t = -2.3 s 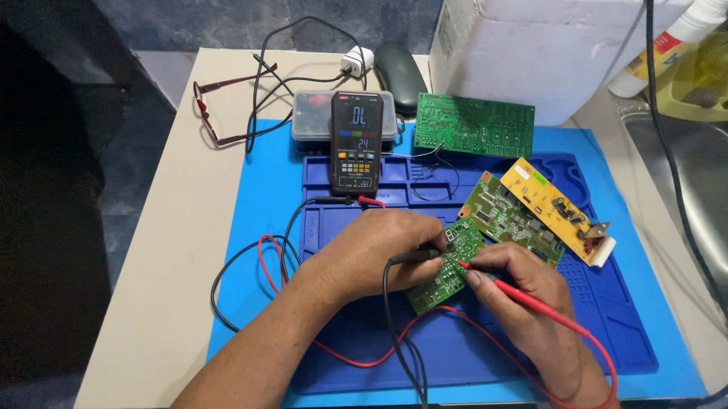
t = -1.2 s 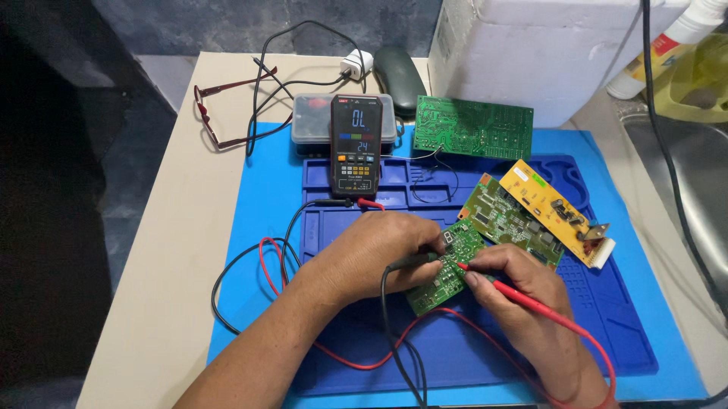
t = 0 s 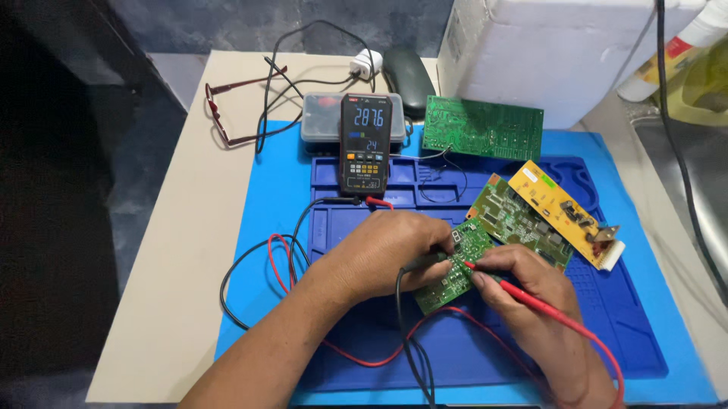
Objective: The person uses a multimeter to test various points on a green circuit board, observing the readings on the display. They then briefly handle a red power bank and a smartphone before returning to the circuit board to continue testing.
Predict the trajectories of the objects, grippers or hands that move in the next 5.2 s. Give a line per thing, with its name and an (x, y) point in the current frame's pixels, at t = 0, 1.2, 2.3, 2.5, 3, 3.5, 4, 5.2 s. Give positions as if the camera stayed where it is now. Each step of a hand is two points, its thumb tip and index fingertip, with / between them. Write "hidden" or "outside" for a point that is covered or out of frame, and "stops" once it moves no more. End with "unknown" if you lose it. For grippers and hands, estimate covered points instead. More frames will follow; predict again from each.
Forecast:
red multimeter probe: (514, 291) (515, 290) (537, 324) (556, 324) (567, 312) (564, 312) (562, 310) (562, 305)
black multimeter probe: (423, 262) (426, 263) (418, 344) (436, 344) (473, 345) (472, 338) stops
left hand: (444, 267)/(443, 256) (445, 267)/(444, 255) (448, 339)/(437, 319) (468, 343)/(455, 319) (492, 325)/(494, 307) (492, 306)/(493, 293) stops
right hand: (476, 278)/(475, 271) (475, 277)/(474, 270) (495, 311)/(495, 308) (521, 313)/(520, 300) (528, 303)/(529, 291) (523, 304)/(523, 293) (521, 303)/(522, 292) (521, 297)/(517, 289)

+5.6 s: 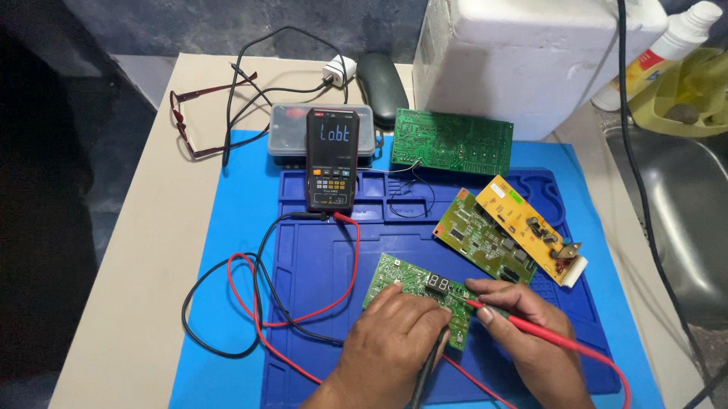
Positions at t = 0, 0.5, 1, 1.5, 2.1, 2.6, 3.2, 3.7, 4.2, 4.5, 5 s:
right hand: (480, 314)/(475, 305) (481, 313)/(478, 305) (481, 313)/(478, 304) (485, 311)/(482, 305) (483, 311)/(480, 305) (481, 312)/(479, 306) (483, 313)/(481, 307) (482, 313)/(480, 307) (492, 311)/(490, 306) (492, 317)/(491, 311) (482, 321)/(479, 313)

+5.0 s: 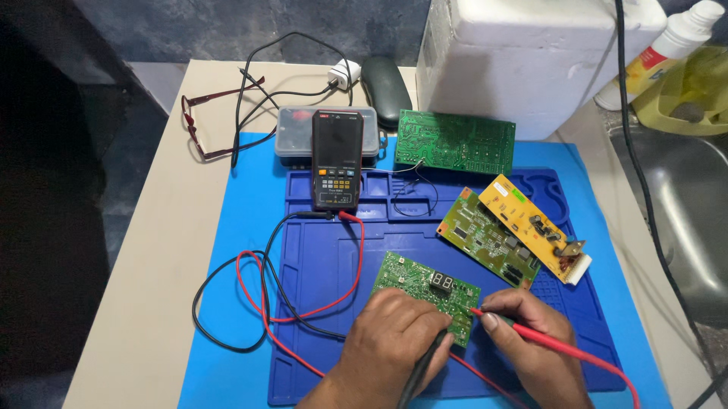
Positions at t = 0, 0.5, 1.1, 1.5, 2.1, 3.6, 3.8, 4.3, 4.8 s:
red multimeter probe: (522, 329) (522, 330) (522, 327) (524, 321) (515, 360) (373, 244) (371, 252) (371, 265) (371, 265)
black multimeter probe: (423, 362) (424, 363) (423, 365) (424, 361) (392, 405) (356, 278) (354, 280) (351, 272) (348, 270)
left hand: (452, 332)/(449, 321) (451, 329)/(448, 323) (450, 329)/(448, 322) (452, 329)/(448, 322) (420, 389)/(426, 369) (349, 271)/(369, 252) (339, 271)/(370, 256) (345, 246)/(369, 247) (349, 245)/(367, 244)
right hand: (486, 320)/(483, 312) (486, 318)/(482, 314) (486, 317)/(483, 312) (486, 313)/(485, 309) (492, 362)/(489, 343) (503, 281)/(521, 226) (565, 194)/(597, 135) outside outside

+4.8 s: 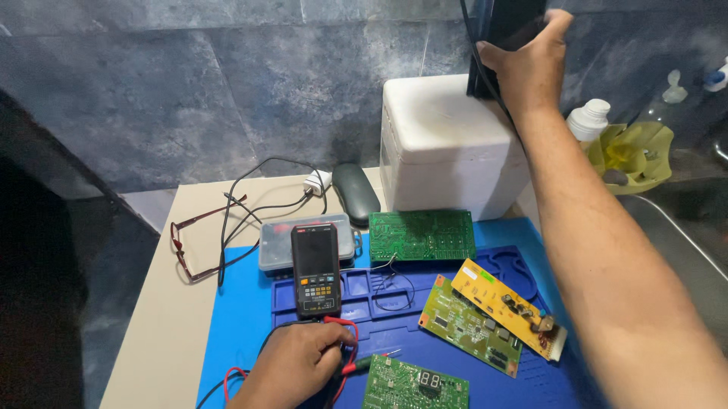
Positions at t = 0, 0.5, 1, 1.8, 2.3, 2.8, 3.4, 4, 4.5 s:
right hand: (480, 45)/(541, 21) (479, 46)/(536, 26) (479, 47)/(531, 26) (499, 71)/(532, 16) (538, 20)/(517, 36) (500, 40)/(508, 31) (507, 78)/(510, 29) (509, 26)/(516, 26) (606, 66)/(606, 51)

